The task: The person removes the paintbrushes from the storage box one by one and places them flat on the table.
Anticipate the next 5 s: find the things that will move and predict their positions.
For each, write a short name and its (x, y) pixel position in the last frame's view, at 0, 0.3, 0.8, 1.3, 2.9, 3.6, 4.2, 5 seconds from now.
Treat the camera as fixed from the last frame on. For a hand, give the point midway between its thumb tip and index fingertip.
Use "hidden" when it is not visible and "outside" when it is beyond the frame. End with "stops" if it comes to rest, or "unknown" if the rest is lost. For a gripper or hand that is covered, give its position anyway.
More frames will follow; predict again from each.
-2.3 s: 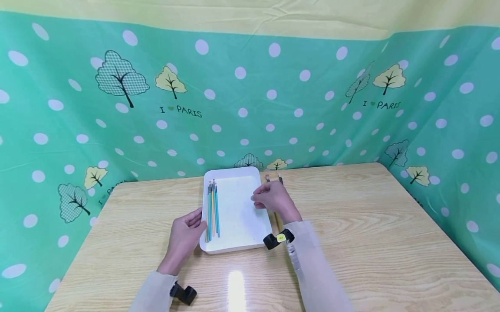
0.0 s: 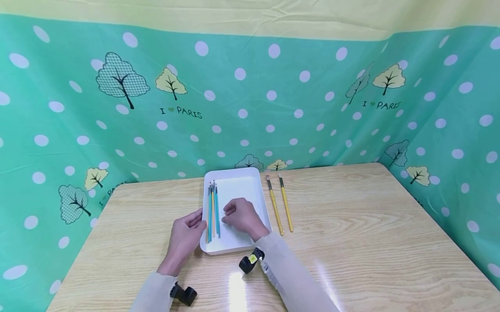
thin teal paintbrush: (218, 211) (218, 211) (217, 211) (219, 211) (228, 209) (230, 204) (235, 203) (237, 201)
right hand: (219, 218) (216, 219) (212, 222) (216, 223) (225, 219) (226, 213) (230, 207) (233, 205)

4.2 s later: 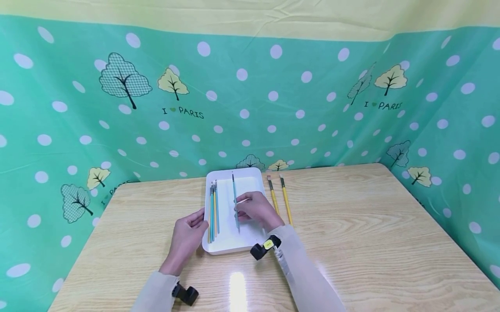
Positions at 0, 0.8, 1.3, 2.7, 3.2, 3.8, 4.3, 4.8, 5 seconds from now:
thin teal paintbrush: (236, 203) (239, 201) (241, 200) (253, 198) (258, 195) (264, 192) (270, 190) (277, 190) (279, 190)
right hand: (232, 207) (235, 205) (237, 203) (250, 197) (255, 195) (261, 193) (268, 192) (274, 191) (277, 192)

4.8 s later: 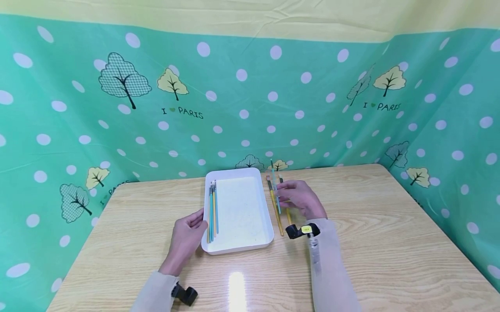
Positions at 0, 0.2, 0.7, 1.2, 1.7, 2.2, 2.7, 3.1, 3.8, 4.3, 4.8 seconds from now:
thin teal paintbrush: (276, 190) (278, 190) (283, 191) (289, 191) (292, 193) (295, 196) (296, 197) (296, 199) (297, 200) (297, 199) (295, 194)
right hand: (274, 191) (276, 192) (282, 192) (287, 193) (292, 195) (295, 198) (296, 201) (296, 204) (298, 206) (298, 206) (294, 203)

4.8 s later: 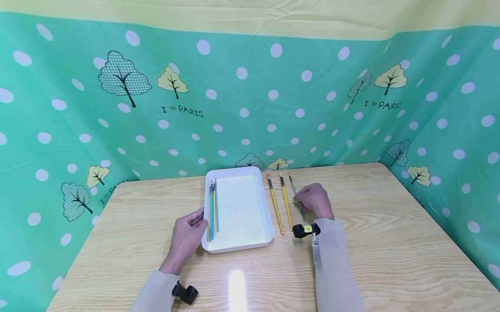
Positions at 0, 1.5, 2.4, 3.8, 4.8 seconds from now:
right hand: (294, 201) (287, 204) (285, 200) (248, 196) (227, 206)

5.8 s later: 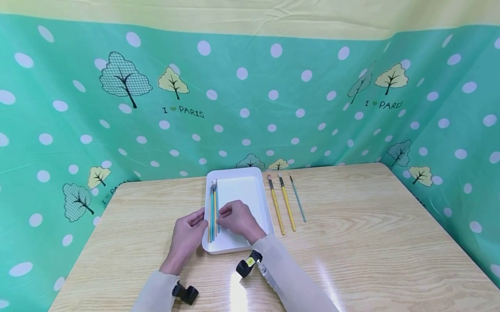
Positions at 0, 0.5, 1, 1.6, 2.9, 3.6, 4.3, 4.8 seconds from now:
right hand: (214, 220) (211, 224) (207, 229) (207, 234) (213, 228) (215, 228) stops

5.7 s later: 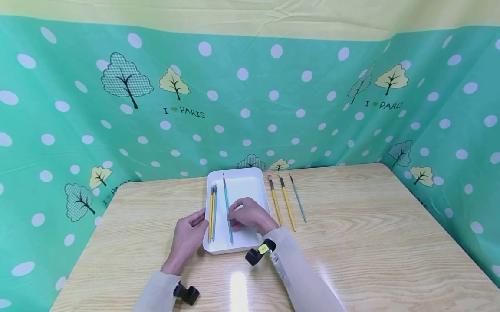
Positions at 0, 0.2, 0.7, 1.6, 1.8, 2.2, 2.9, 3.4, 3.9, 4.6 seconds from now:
thicker teal paintbrush: (227, 208) (230, 207) (233, 205) (245, 204) (246, 204) (250, 202) (260, 198) (269, 195) (276, 193) (287, 194)
right hand: (224, 217) (226, 215) (230, 211) (241, 205) (243, 204) (247, 202) (258, 198) (266, 195) (275, 193) (286, 192)

